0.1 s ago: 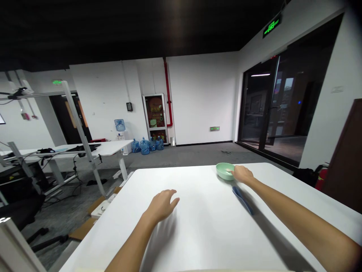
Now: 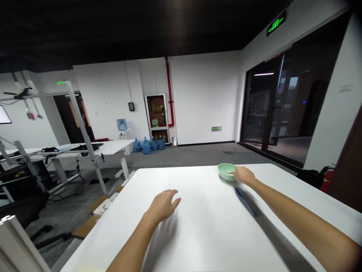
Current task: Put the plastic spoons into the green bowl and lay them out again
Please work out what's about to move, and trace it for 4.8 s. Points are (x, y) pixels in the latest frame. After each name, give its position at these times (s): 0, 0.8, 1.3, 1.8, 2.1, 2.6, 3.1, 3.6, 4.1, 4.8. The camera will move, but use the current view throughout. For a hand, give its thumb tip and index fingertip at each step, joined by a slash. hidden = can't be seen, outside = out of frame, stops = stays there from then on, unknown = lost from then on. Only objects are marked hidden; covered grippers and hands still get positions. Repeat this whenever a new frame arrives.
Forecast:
beige plastic spoon: (232, 173) (235, 177) (235, 177) (235, 177) (235, 177) (235, 177) (235, 177) (229, 173) (230, 170) (239, 192)
right hand: (232, 173)/(236, 173) (236, 173)/(241, 175) (249, 191)/(252, 182) (250, 194)/(252, 185) (250, 194)/(252, 185) (250, 195)/(252, 186) (237, 175)/(241, 175) (230, 173)/(235, 173) (232, 171)/(236, 173) (243, 199)/(251, 206)

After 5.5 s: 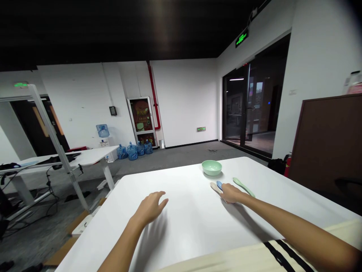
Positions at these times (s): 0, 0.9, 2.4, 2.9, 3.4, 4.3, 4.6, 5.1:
blue plastic spoon: (220, 185) (223, 190) (196, 195) (198, 196) stops
right hand: (223, 197)/(226, 199) (223, 189)/(227, 191) (199, 196)/(202, 200) (200, 198)/(203, 199) (203, 184)/(208, 186) (225, 186)/(227, 178) stops

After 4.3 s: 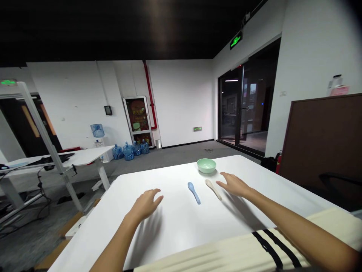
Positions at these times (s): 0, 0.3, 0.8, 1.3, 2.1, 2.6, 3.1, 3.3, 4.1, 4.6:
beige plastic spoon: (213, 189) (213, 189) (213, 189) (209, 187) (205, 164) (206, 166) (209, 168) stops
right hand: (218, 181)/(220, 174) (218, 182)/(220, 175) (218, 182)/(220, 176) (213, 186)/(219, 188) (209, 165)/(212, 168) (207, 167)/(210, 168) (210, 168)/(213, 168) (213, 175)/(215, 169) (216, 181)/(218, 173) (213, 172)/(216, 170)

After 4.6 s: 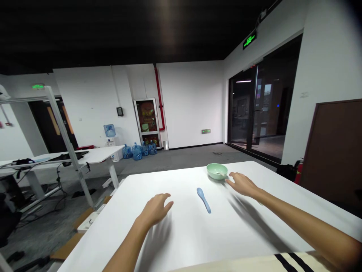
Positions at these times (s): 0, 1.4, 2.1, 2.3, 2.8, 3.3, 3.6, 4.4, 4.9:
beige plastic spoon: (221, 175) (225, 168) (243, 186) (243, 189) (244, 190) (247, 191) (251, 194) stops
green plastic spoon: hidden (247, 188) (247, 188) (247, 188) (247, 188) (247, 188) (250, 190) (228, 185) (223, 193)
right hand: (227, 179)/(229, 177) (231, 172)/(235, 174) (245, 193)/(249, 195) (247, 194)/(248, 195) (249, 198)/(248, 198) (248, 196)/(249, 197) (255, 196)/(255, 195) (233, 192)/(236, 193) (227, 198)/(230, 198)

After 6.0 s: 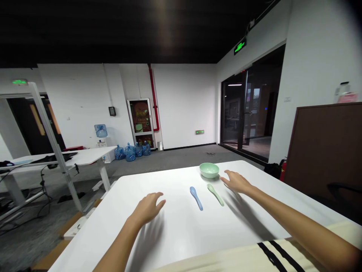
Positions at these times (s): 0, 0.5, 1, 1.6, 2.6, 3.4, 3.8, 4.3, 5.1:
beige plastic spoon: (232, 186) (232, 186) (232, 186) (232, 186) (215, 165) (208, 171) (209, 171) (213, 174) (213, 174)
right hand: (222, 177)/(224, 173) (228, 183)/(230, 176) (228, 185)/(230, 177) (228, 182)/(231, 180) (221, 170)/(224, 173) (209, 171)/(212, 171) (210, 169)/(213, 172) (217, 174)/(218, 171) (220, 187)/(220, 179)

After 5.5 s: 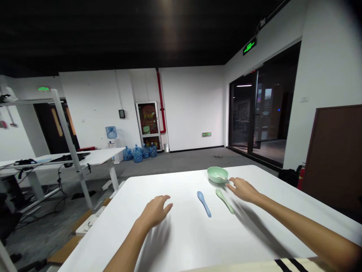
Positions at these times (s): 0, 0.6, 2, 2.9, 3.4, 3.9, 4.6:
beige plastic spoon: (222, 179) (219, 177) hidden (209, 199) (209, 200) stops
blue plastic spoon: (204, 203) (204, 203) (204, 203) (204, 203) (204, 203) (203, 202) (235, 189)
right hand: (227, 184)/(229, 182) (219, 175)/(223, 177) unknown

